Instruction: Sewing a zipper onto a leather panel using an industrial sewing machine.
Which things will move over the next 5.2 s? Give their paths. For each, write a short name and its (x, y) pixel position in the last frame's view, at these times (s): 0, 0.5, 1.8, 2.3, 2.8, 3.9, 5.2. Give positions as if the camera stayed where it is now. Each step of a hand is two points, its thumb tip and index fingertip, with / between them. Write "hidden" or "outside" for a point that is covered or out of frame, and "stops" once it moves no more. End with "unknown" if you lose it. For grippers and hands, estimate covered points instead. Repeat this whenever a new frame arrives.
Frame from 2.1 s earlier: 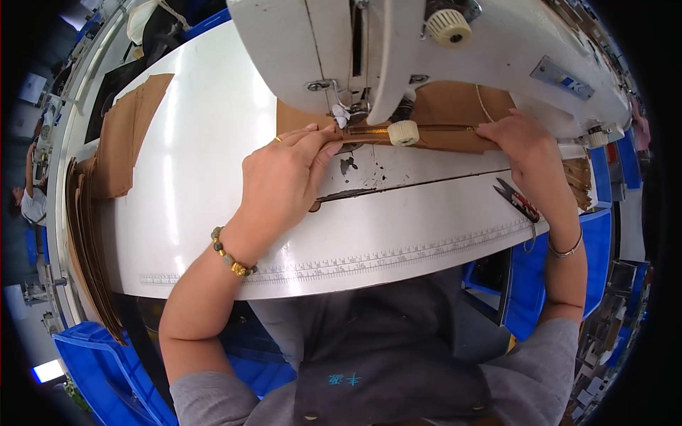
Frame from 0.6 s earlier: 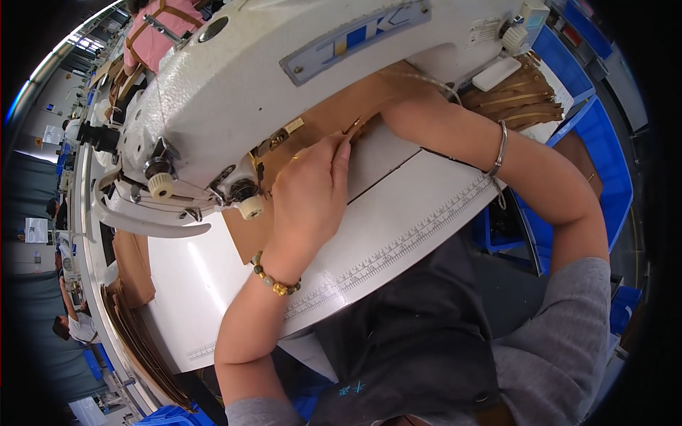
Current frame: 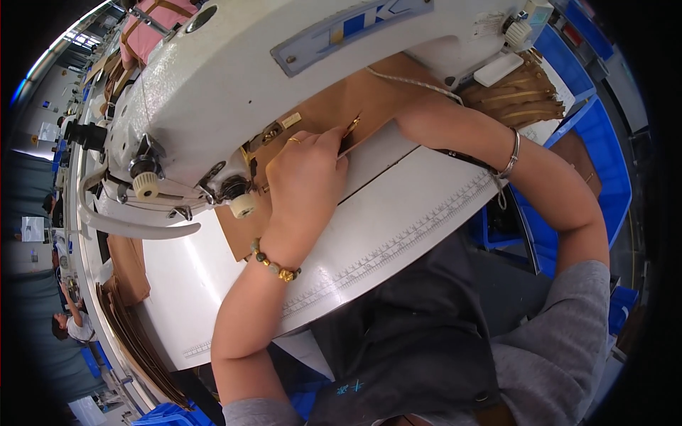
brown leather panel with gold zipper: (325, 126) (331, 131) (306, 176) (310, 173) (310, 172) (317, 162) (316, 153)
left hand: (334, 154)/(341, 131) (358, 169)/(342, 143) (283, 223)/(269, 197) (285, 222)/(269, 197) (287, 223)/(271, 197) (282, 218)/(268, 198) (284, 222)/(276, 198)
right hand: (393, 118)/(384, 112) (426, 148)/(422, 144) (328, 181)/(312, 160) unknown

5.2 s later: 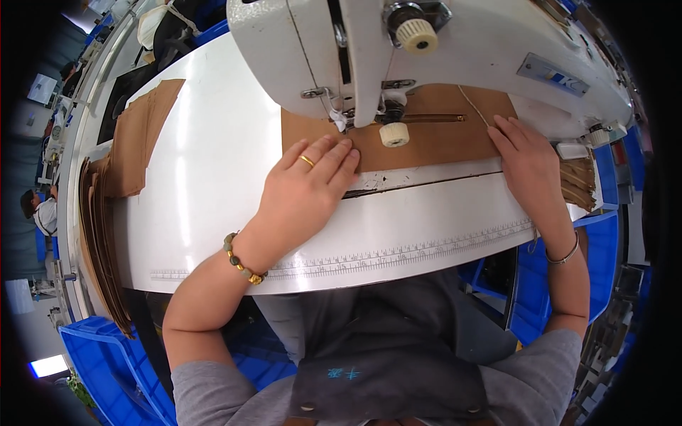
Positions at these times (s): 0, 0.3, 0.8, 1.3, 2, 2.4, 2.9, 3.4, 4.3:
brown leather panel with gold zipper: (410, 130) (426, 127) (405, 212) (395, 215) (397, 218) (396, 217) (395, 215) (396, 206) (395, 216)
left hand: (348, 177)/(354, 150) (411, 169)/(427, 139) (314, 231)/(355, 213) (329, 195)/(332, 156) (347, 203)/(341, 155) (348, 210)/(345, 156) (352, 208)/(344, 156) (356, 204)/(347, 154) (352, 217)/(342, 159)
right hand: (505, 150)/(493, 123) (525, 184)/(525, 166) (520, 191)/(527, 181) (377, 214)/(368, 149) (372, 218)/(367, 153) (373, 216)/(367, 153) (376, 211)/(380, 150) unknown

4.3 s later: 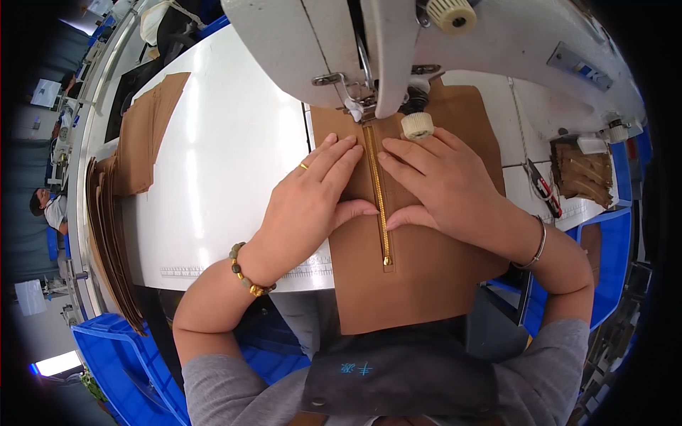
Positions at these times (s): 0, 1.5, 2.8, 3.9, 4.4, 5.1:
brown leather panel with gold zipper: (413, 211) (413, 194) (445, 178) (429, 189) (412, 204) (411, 200)
left hand: (369, 211)/(358, 150) (309, 198)/(301, 174) (387, 262)/(381, 248) (379, 279)/(384, 251) (367, 294)/(372, 262) (370, 260)/(361, 196)
right hand: (390, 221)/(386, 157) (421, 288)/(399, 255) (519, 179)/(504, 164) (499, 147)/(495, 126) (406, 274)/(384, 248) (402, 276)/(387, 241)

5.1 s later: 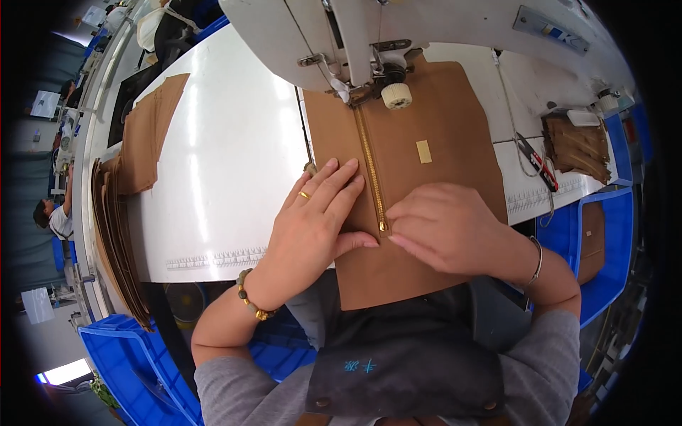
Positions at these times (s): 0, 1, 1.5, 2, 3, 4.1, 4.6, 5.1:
brown leather panel with gold zipper: (405, 179) (404, 174) (398, 149) (396, 140) (395, 126) (387, 104) (378, 108) (371, 102)
left hand: (370, 241)/(356, 178) (373, 243)/(364, 168) (367, 195)/(355, 124) (362, 187)/(348, 131) (363, 186)/(357, 134) (362, 155)/(353, 117) (319, 144)/(349, 114) (347, 148)/(349, 131)
right hand: (401, 255)/(384, 220) (400, 239)/(385, 171) (388, 195)/(373, 131) (390, 189)/(380, 141) (386, 177)/(375, 134) (383, 159)/(368, 115) (382, 190)/(367, 171) (398, 125)/(400, 120)

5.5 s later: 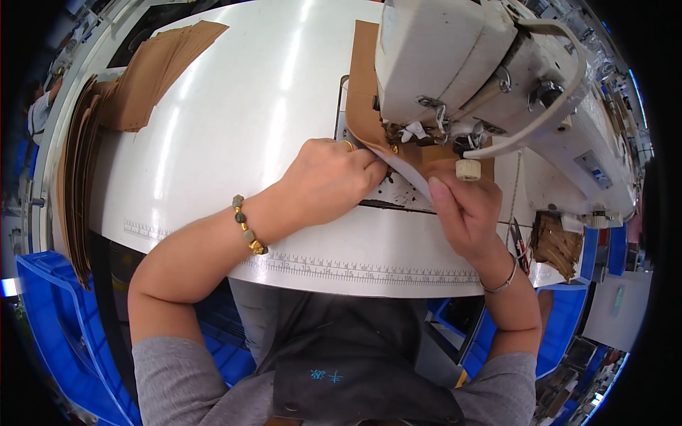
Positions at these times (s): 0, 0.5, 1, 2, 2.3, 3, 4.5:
brown leather panel with gold zipper: (413, 147) (415, 150) (416, 161) (413, 154) (414, 153) (415, 152) (436, 208)
left hand: (362, 175)/(360, 174) (351, 154)/(354, 130) (365, 218)/(377, 170) (370, 205)/(377, 152) (373, 205)/(378, 152) (372, 202)/(376, 149) (370, 205)/(372, 150)
right hand: (427, 180)/(427, 177) (390, 200)/(390, 168) (426, 159)/(415, 153) (394, 186)/(402, 166) (394, 185)/(401, 166) (393, 187)/(399, 160) (392, 190)/(397, 162)

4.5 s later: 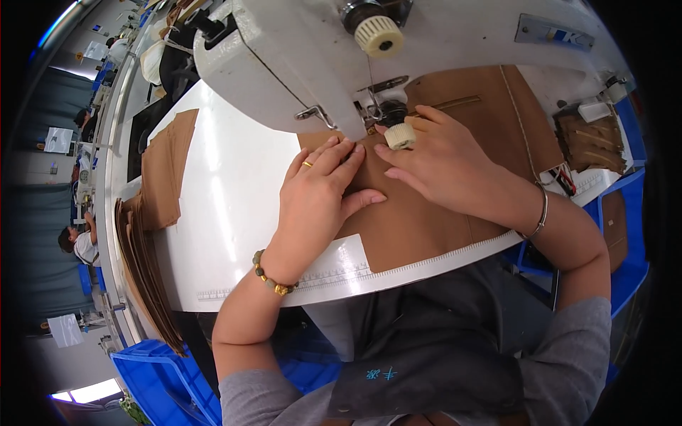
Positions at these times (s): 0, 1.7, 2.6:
brown leather panel with gold zipper: (442, 170) (438, 165) (440, 137)
left hand: (379, 198)/(356, 149) (377, 192)/(355, 145) (403, 209)/(401, 169)
right hand: (393, 174)/(384, 147) (410, 112)/(437, 109) (263, 232)/(266, 166)

